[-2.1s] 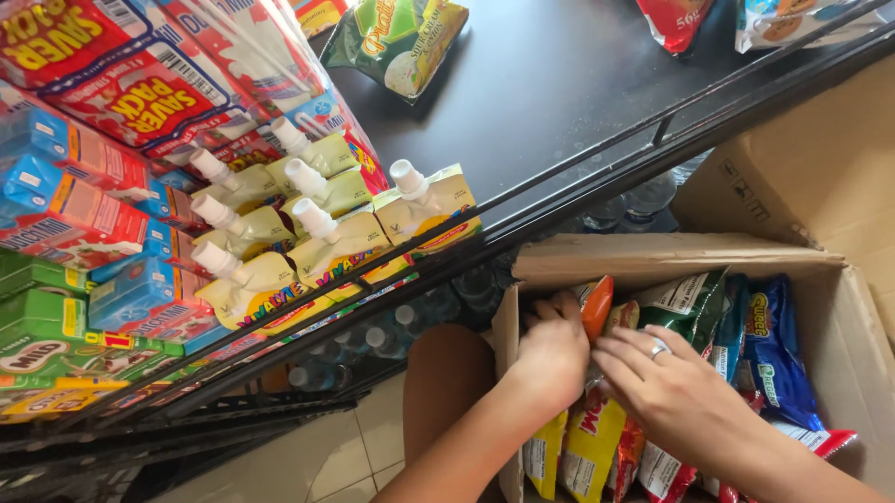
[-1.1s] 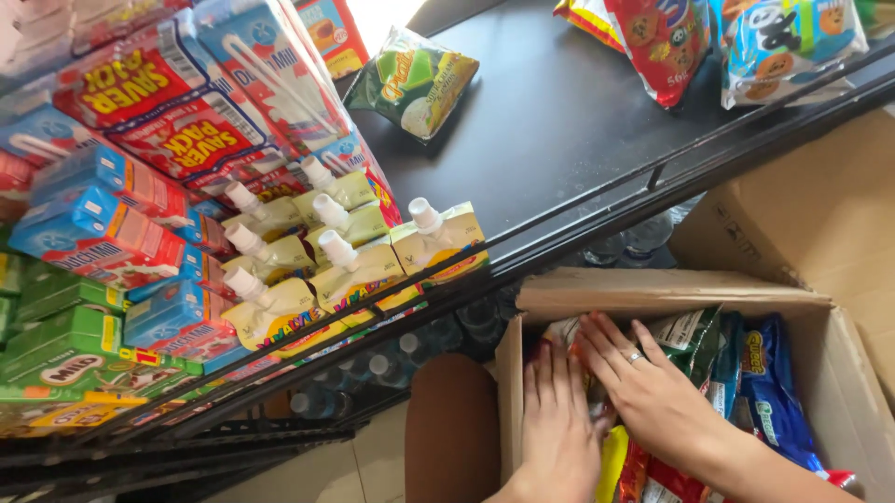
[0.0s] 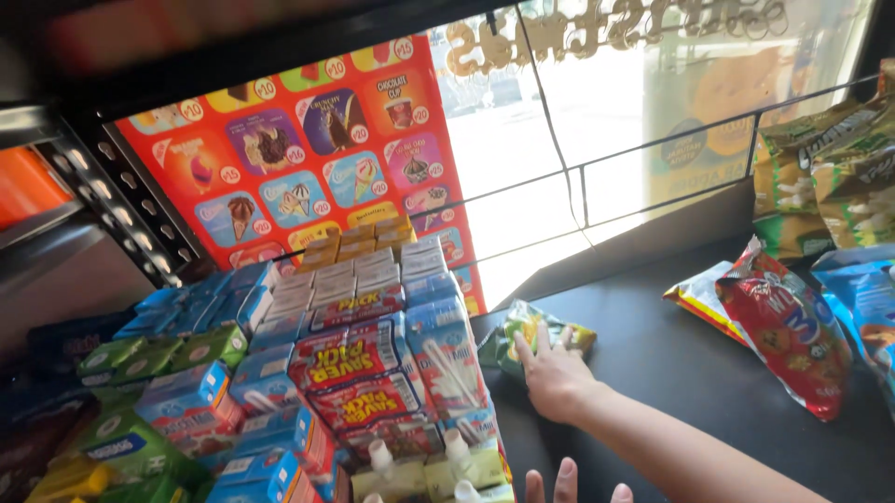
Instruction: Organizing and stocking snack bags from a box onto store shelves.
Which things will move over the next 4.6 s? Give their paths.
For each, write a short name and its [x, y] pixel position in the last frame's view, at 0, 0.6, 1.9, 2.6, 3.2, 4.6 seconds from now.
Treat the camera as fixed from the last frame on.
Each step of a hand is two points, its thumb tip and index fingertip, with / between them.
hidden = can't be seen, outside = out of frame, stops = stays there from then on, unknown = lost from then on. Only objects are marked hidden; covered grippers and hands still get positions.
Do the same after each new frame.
green Piattos chip bag: [534, 340] [640, 393] outside outside outside outside
left hand: [619, 472]/[616, 465] [622, 491]/[620, 477] outside outside outside outside
right hand: [525, 399]/[520, 329] [673, 415]/[636, 362] outside outside outside outside

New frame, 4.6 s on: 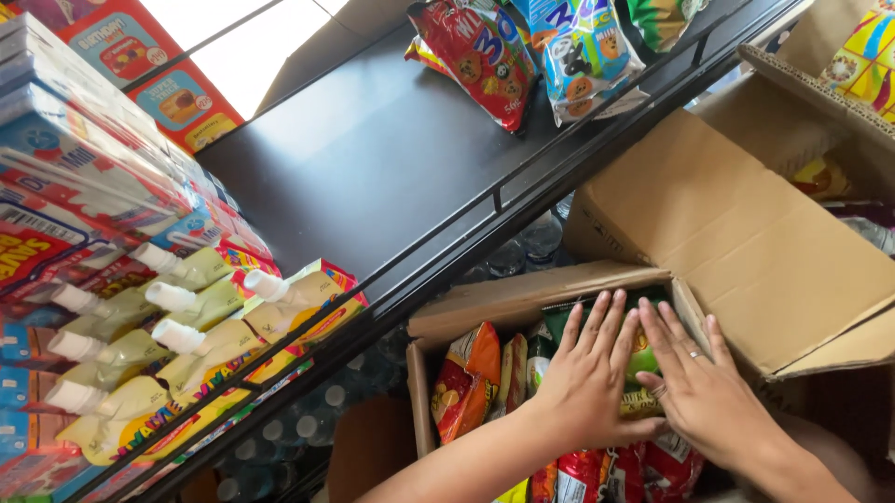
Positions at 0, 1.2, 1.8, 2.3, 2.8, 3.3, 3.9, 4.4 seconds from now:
green Piattos chip bag: [622, 356] [616, 338] stops
blue 3D panda biscuit bag: [580, 49] [556, 18] outside [509, 378] [439, 402] [429, 386] [449, 371] [441, 372]
left hand: [660, 424]/[629, 309] [563, 340]/[520, 282] [495, 321]/[485, 291] [420, 349]/[425, 315] [445, 370]/[429, 323] [503, 383]/[478, 317] [502, 362]/[479, 311] [519, 388]/[515, 335]
right hand: [647, 377]/[646, 308] [539, 70]/outside [592, 13]/outside [520, 412]/[569, 310] [450, 431]/[477, 341] [447, 415]/[462, 341] [458, 434]/[480, 373] [517, 420]/[506, 378]

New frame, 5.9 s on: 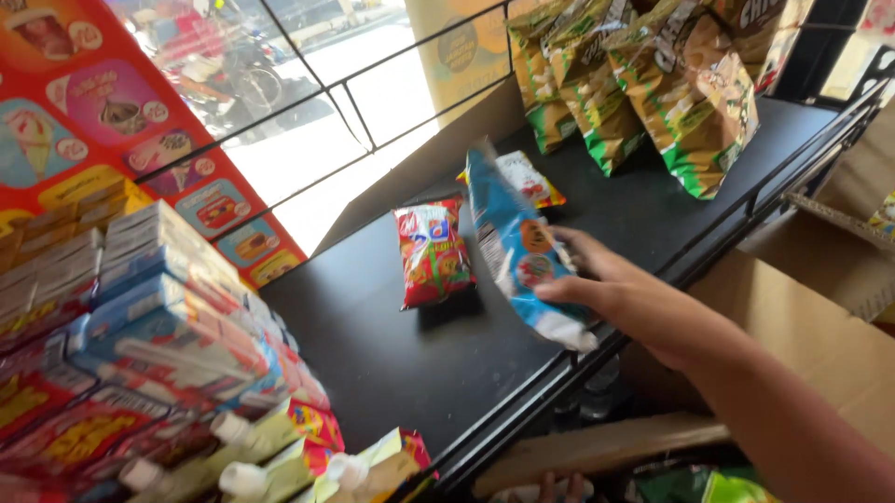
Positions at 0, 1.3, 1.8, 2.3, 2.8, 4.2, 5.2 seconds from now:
blue 3D panda biscuit bag: [523, 251] outside outside outside outside outside hidden
yellow Oishi prawn crackers bag: [523, 180] [523, 180] [523, 180] [523, 180] [523, 180] [523, 180] [536, 230]
right hand: [546, 284]/[537, 240] outside/[578, 474] [610, 499]/[589, 431] [690, 502]/[672, 424] [672, 488]/[674, 415] [630, 264]/[625, 255] [558, 246]/[543, 228]

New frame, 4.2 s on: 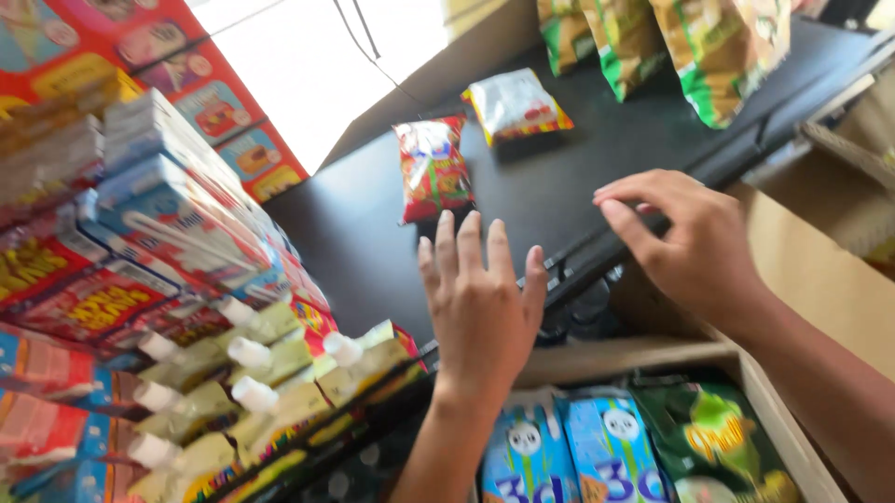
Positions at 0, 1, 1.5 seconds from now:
yellow Oishi prawn crackers bag: [516, 106] [529, 175] [550, 202]
left hand: [533, 255]/[496, 223] [533, 232]/[463, 183] [489, 199]/[420, 172]
right hand: [614, 206]/[611, 198] [550, 194]/[538, 175] [593, 171]/[564, 171]

